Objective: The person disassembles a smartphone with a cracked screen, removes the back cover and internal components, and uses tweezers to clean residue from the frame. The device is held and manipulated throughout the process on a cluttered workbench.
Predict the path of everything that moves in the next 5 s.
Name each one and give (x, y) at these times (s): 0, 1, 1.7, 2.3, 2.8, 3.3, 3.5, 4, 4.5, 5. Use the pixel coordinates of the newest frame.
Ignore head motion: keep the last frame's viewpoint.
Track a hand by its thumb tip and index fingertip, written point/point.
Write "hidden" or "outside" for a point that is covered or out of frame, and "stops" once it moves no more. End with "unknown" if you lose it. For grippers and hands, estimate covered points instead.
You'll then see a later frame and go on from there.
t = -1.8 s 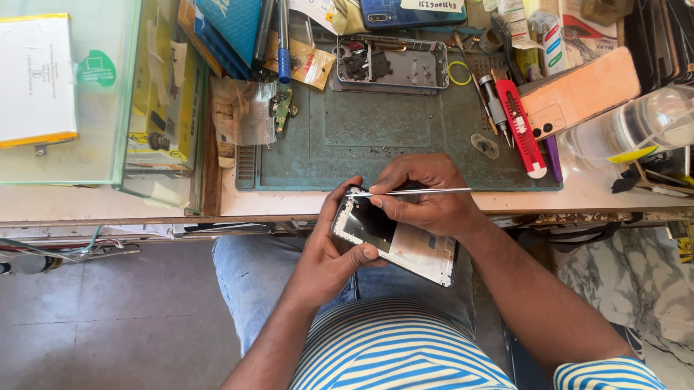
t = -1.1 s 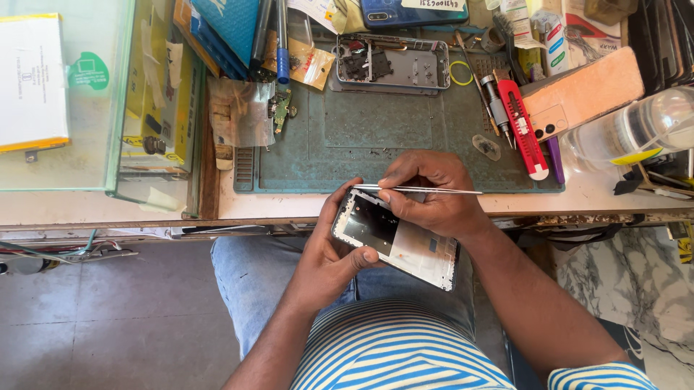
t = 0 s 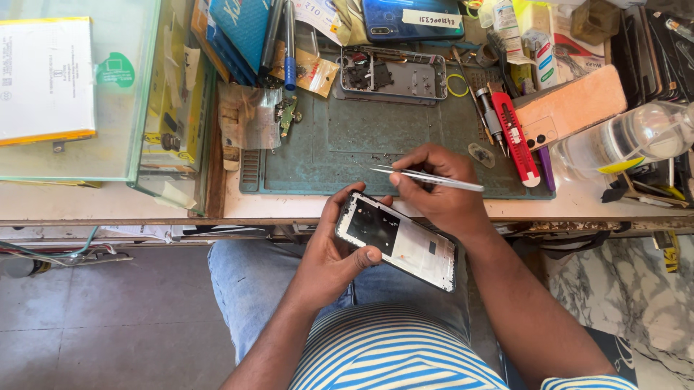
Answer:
smartphone frame with black patch: (397, 241) (397, 244) (397, 243) (386, 259) (367, 259) (375, 249) (377, 248) (374, 249) (363, 257) (366, 256)
metal tweezers: (427, 178) (417, 196) (433, 198) (476, 194) (464, 253) (418, 297) (417, 302) (418, 291) (422, 216) (425, 200)
left hand: (382, 255)/(361, 185) (378, 256)/(359, 187) (382, 256)/(361, 184) (334, 226)/(364, 178) (331, 195)/(398, 191) (350, 185)/(404, 188) (350, 185)/(407, 189) (349, 188)/(402, 190) (344, 194)/(393, 215) (342, 195)/(394, 206)
right hand: (393, 180)/(398, 171) (381, 207)/(380, 198) (393, 204)/(398, 197) (440, 190)/(443, 178) (424, 246)/(419, 225) (374, 302)/(373, 285) (372, 308)/(373, 294) (372, 298)/(376, 283) (383, 222)/(385, 209) (383, 192)/(390, 186)

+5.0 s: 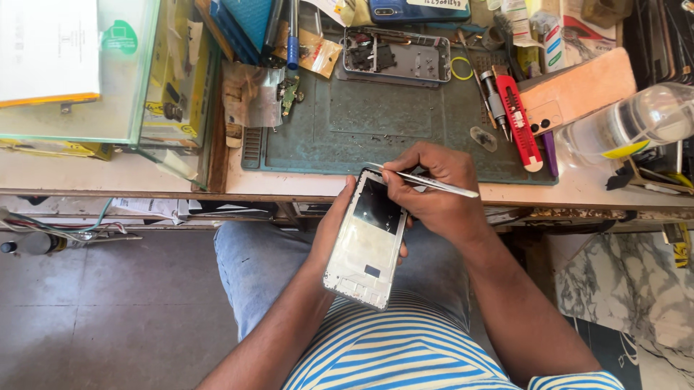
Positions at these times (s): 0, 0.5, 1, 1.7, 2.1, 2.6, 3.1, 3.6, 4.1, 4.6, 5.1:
smartphone frame with black patch: (367, 239) (367, 240) (354, 241) (344, 234) (344, 228) (343, 224) (336, 216) (349, 233) stops
metal tweezers: (423, 180) (434, 187) (550, 130) (471, 127) stops
small black cleaning brush: hidden hidden hidden hidden hidden hidden (542, 88) (387, 159) (395, 155) (397, 190) (406, 181)
left hand: (345, 179)/(396, 191) (346, 180)/(398, 193) (315, 182)/(366, 166) (293, 183)/(348, 159) (291, 184)/(345, 159) (288, 182)/(349, 164) (276, 177)/(329, 143) (308, 179)/(348, 156) (317, 171)/(354, 149) (316, 173)/(351, 156) (321, 174)/(351, 158)
right hand: (384, 175)/(391, 170) (393, 180)/(401, 175) (516, 120)/(505, 132) (489, 71)/(505, 76) (492, 59)/(514, 53) (532, 29)/(543, 20) (570, 6)/(572, 16) (397, 166)/(388, 155) (408, 166)/(401, 157) (414, 190)/(407, 187) (412, 192)/(411, 189)

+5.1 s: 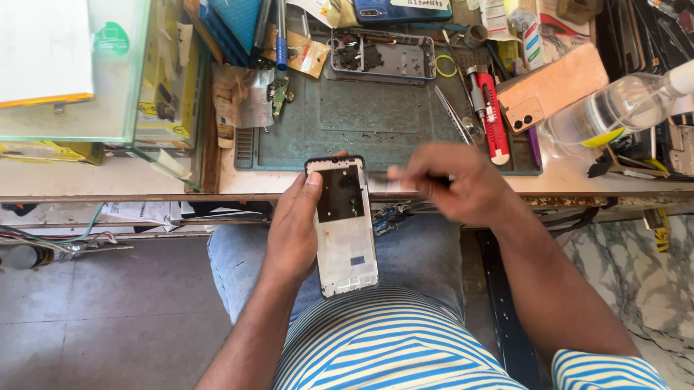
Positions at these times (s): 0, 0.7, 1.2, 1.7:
smartphone frame with black patch: (343, 225) (305, 203) (347, 127) (418, 112)
small black cleaning brush: (397, 177) (408, 170) (451, 137) (482, 121)
left hand: (314, 172)/(342, 156) (254, 164)/(281, 129) (286, 82)/(335, 40) (408, 49)/(456, 41)
right hand: (403, 187)/(402, 185) (412, 184)/(403, 170) (451, 151)/(456, 133) (480, 132)/(487, 109)

